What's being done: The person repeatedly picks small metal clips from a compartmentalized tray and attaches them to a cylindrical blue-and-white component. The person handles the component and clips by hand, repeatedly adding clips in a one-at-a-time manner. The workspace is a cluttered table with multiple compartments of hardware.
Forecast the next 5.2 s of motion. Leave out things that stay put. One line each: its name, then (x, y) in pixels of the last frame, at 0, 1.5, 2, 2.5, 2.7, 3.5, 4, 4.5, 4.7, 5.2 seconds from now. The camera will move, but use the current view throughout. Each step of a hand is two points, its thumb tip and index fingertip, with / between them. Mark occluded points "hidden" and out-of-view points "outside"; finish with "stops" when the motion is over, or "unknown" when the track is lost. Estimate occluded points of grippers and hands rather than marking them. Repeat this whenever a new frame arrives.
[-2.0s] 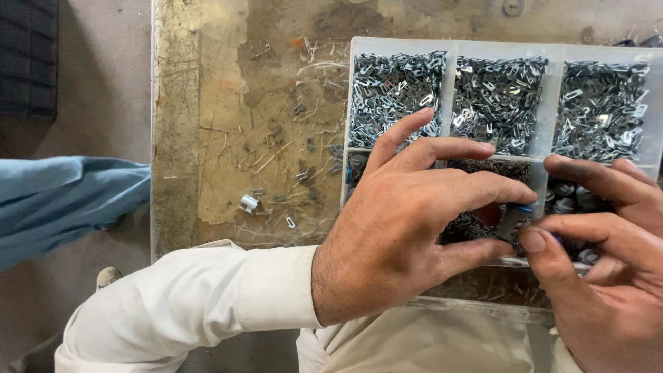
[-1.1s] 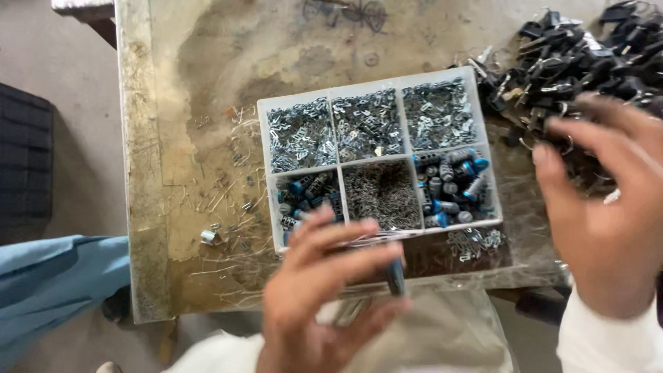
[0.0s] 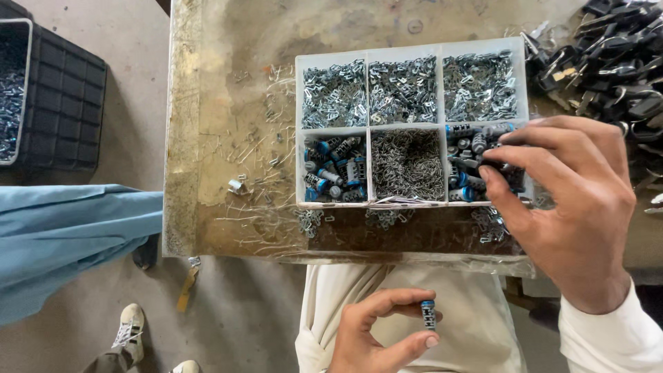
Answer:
grey lock cylinder with blue cap: (429, 316) (425, 288) (422, 286) (416, 287) (414, 288) (399, 281) (399, 281) (396, 281) (386, 279) (330, 276)
black-headed keys on a ring: (479, 166) (499, 170) stops
left hand: (433, 340)/(427, 297) (430, 313)/(424, 270) (421, 310)/(419, 263) (418, 309)/(417, 264) (418, 310)/(415, 265) (406, 303)/(399, 263) (405, 303)/(398, 261) (401, 303)/(392, 258) (389, 302)/(384, 260) (340, 294)/(327, 259)
right hand: (490, 169)/(495, 153) (468, 273)/(477, 261) (438, 290)/(443, 278) (427, 289)/(430, 274) (434, 287)/(436, 271) (424, 271)/(424, 250) (426, 284)/(430, 268) (418, 283)/(413, 265) (412, 276)/(406, 258) (367, 265)/(363, 249)

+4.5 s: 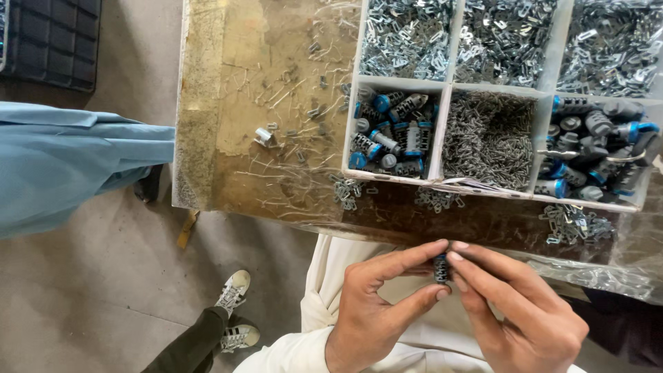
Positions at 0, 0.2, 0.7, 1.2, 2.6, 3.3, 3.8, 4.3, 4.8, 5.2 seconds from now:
grey lock cylinder with blue cap: (441, 268) (428, 264) (359, 249) (398, 262) (382, 252) (428, 268) (442, 273) (456, 274) (449, 273) (453, 277)
left hand: (443, 294)/(440, 241) (429, 290)/(428, 241) (370, 271)/(358, 228) (404, 286)/(399, 240) (391, 275)/(381, 231) (432, 294)/(429, 243) (450, 300)/(441, 249) (458, 300)/(457, 253) stops
right hand: (464, 274)/(463, 253) (458, 265)/(457, 244) (406, 244)/(406, 226) (422, 267)/(428, 252) (399, 260)/(401, 241) (441, 277)/(447, 259) (548, 263)/(556, 243) (512, 268)/(528, 246) (470, 289)/(476, 272) (471, 290)/(477, 274)

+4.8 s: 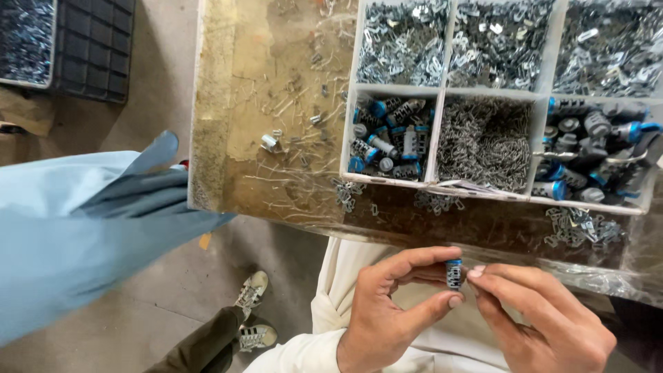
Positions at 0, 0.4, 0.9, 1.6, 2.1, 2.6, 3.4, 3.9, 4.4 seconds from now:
grey lock cylinder with blue cap: (454, 275) (458, 278) (456, 272) (375, 248) (428, 262) (441, 267) (434, 278) (443, 272) (410, 299)
black-headed keys on a ring: (615, 154) (615, 154) (615, 154) (615, 154) (615, 154) (615, 154) outside (516, 276) (452, 308)
left hand: (458, 301)/(455, 252) (459, 300)/(459, 253) (455, 294)/(456, 245) (387, 269)/(374, 228) (431, 286)/(427, 239) (432, 283)/(438, 243) (434, 291)/(431, 262) (441, 287)/(442, 260) (409, 265)/(402, 238)
right hand: (478, 291)/(484, 274) (478, 292)/(483, 275) (473, 287)/(477, 267) (412, 253)/(410, 232) (441, 274)/(447, 260) (455, 267)/(458, 242) (607, 202)/(634, 176) (519, 269)/(513, 252) (433, 318)/(423, 288)

